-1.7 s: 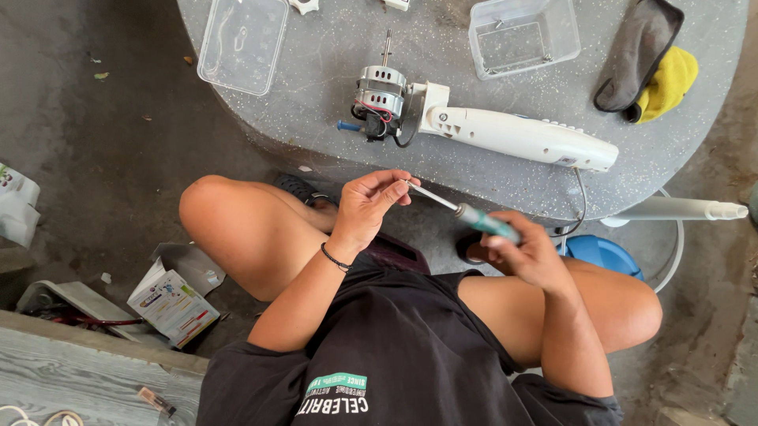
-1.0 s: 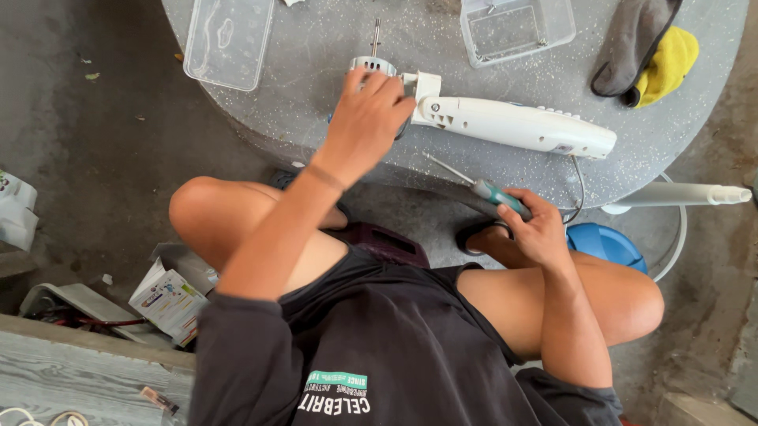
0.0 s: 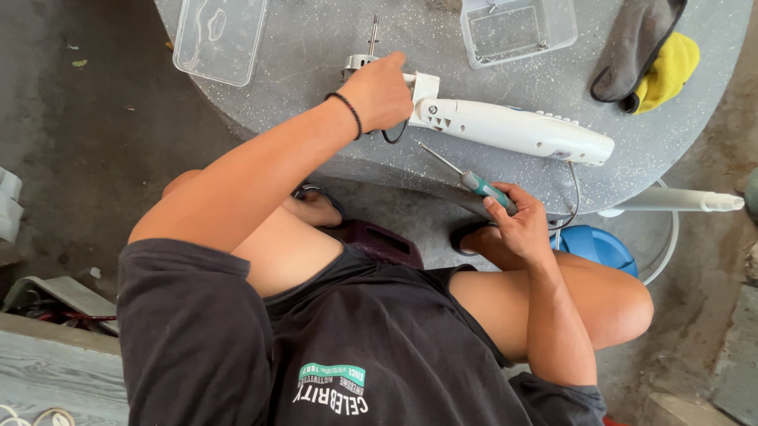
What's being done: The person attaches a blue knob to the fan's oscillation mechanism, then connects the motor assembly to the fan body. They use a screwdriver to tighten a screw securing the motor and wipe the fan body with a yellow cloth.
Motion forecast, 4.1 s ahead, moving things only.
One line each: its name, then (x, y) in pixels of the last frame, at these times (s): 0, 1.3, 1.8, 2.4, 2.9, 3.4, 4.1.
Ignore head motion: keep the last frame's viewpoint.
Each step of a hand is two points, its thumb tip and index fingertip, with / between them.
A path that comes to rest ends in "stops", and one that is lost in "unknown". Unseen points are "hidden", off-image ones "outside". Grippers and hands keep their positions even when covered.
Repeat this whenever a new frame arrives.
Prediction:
teal and grey screwdriver: (471, 180) (454, 161) stops
left hand: (387, 108)/(377, 110) (387, 106)/(373, 112) (389, 112)/(375, 119) (376, 138)/(389, 115) (383, 140)/(380, 127) (380, 136)/(379, 131) (379, 133)/(392, 124)
right hand: (488, 201)/(490, 190) (472, 180)/(475, 167) (468, 177)/(472, 164) (471, 176)/(474, 164) (473, 177)/(475, 164) (473, 177)/(476, 165) (485, 174)/(498, 152)

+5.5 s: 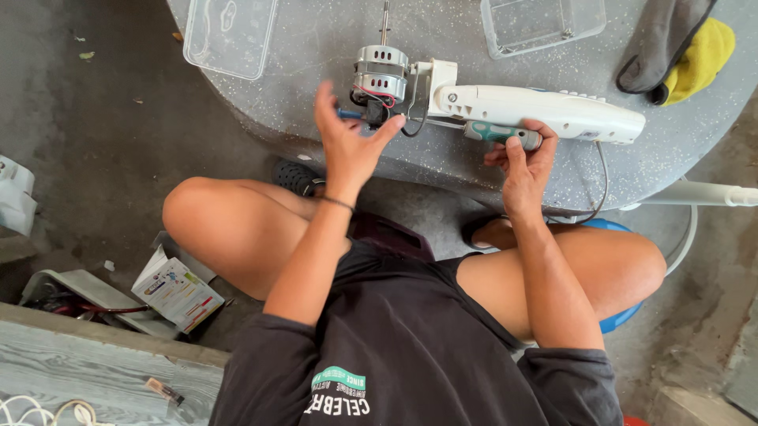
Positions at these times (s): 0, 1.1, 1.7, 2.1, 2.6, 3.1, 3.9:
teal and grey screwdriver: (478, 130) (464, 125) (451, 130) (450, 129) (447, 130) (437, 134) (443, 123)
white fan body with motor: (490, 103) (479, 106) (472, 103) (471, 105) (467, 103) (453, 116) (455, 103)
left hand: (395, 123)/(334, 96) (379, 76)/(369, 80) (372, 76)/(361, 78) (368, 82)/(359, 81) (364, 83)/(359, 84) (353, 85)/(353, 85) (376, 104)/(346, 80)
right hand: (513, 138)/(528, 123) (498, 140)/(502, 130) (475, 155)/(484, 139) (476, 152)/(483, 136) (479, 150)/(484, 137) (474, 146)/(469, 148) (485, 139)/(484, 136)

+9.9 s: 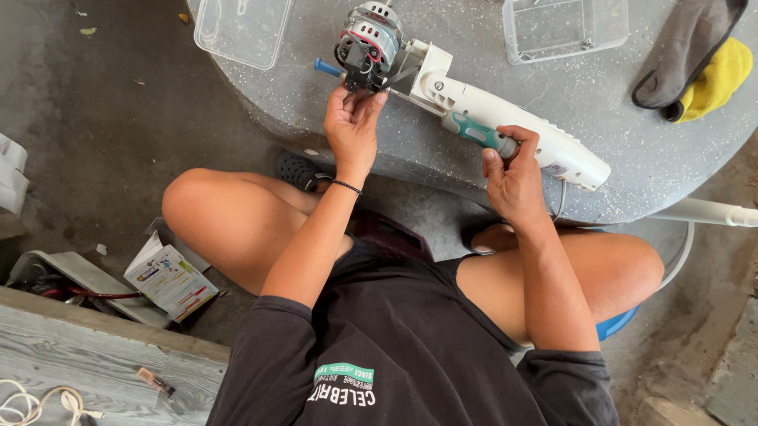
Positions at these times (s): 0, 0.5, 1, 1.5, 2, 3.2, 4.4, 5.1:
left hand: (380, 97)/(358, 77) (382, 95)/(361, 77) (381, 96)/(359, 76) (382, 95)/(360, 75) (381, 94)/(359, 74) (382, 94)/(360, 75) (383, 96)/(359, 72) (384, 91)/(344, 66)

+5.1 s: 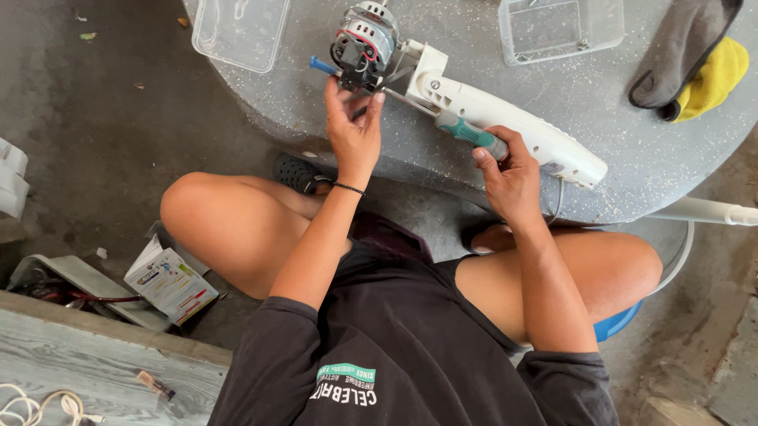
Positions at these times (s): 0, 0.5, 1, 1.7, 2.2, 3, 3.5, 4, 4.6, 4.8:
teal and grey screwdriver: (448, 122) (446, 121) (440, 123) (455, 119) (472, 115) (560, 109) (563, 93) (628, 107) (589, 145) (589, 145)
white fan body with motor: (465, 101) (462, 100) (463, 101) (458, 114) (463, 107) (457, 126) (460, 137) (461, 138) (459, 132) (461, 131)
clear plastic container: (560, 27) (560, 27) (560, 27) (560, 27) (560, 27) (560, 27) (563, 26) (607, 9) stops
left hand: (379, 99)/(339, 74) (374, 94)/(325, 70) (374, 94)/(362, 41) (376, 92)/(380, 30) (378, 88)/(381, 25) (371, 108)/(368, 52) (373, 121)/(361, 56) (383, 131)/(317, 68) (374, 96)/(345, 68) (378, 81)/(343, 58)
right hand: (477, 150)/(487, 131) (465, 153)/(480, 130) (464, 154)/(474, 130) (478, 146)/(488, 121) (475, 142)/(488, 123) (563, 139)/(580, 124) (567, 108)/(590, 97) (625, 133)/(648, 127) (482, 188)/(517, 138) (481, 168)/(507, 132)

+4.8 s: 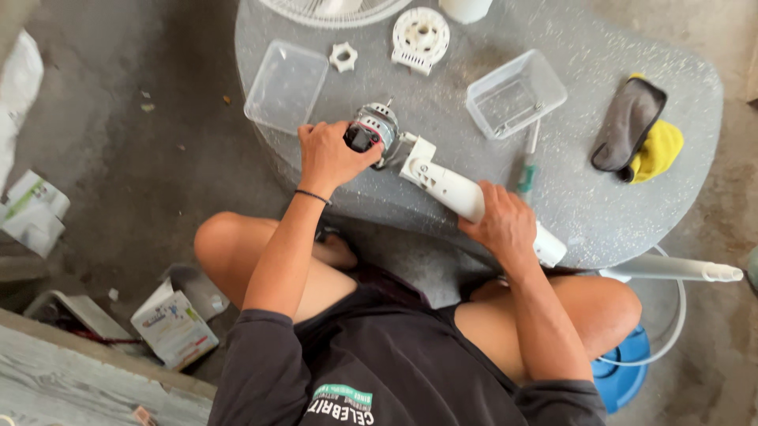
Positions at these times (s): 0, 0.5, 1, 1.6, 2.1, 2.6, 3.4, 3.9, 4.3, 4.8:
white fan body with motor: (445, 185) (500, 122) (497, 122) (488, 103) (547, 139) (557, 112) (512, 101) (502, 100) stops
left hand: (382, 146)/(357, 132) (426, 74)/(387, 5) (537, 166)/(517, 142) (519, 166)/(509, 140) (545, 203)/(556, 168) (548, 159)/(516, 97) (482, 132)/(485, 112) (481, 126)/(488, 107) (473, 128)/(480, 110) (472, 124)/(476, 106)
right hand: (464, 214)/(480, 184) (479, 207)/(476, 166) (499, 224)/(487, 173) (571, 157)/(577, 128) (599, 144)/(636, 105) (588, 147)/(623, 99) (474, 139)/(525, 90) (471, 135)/(525, 86) stops

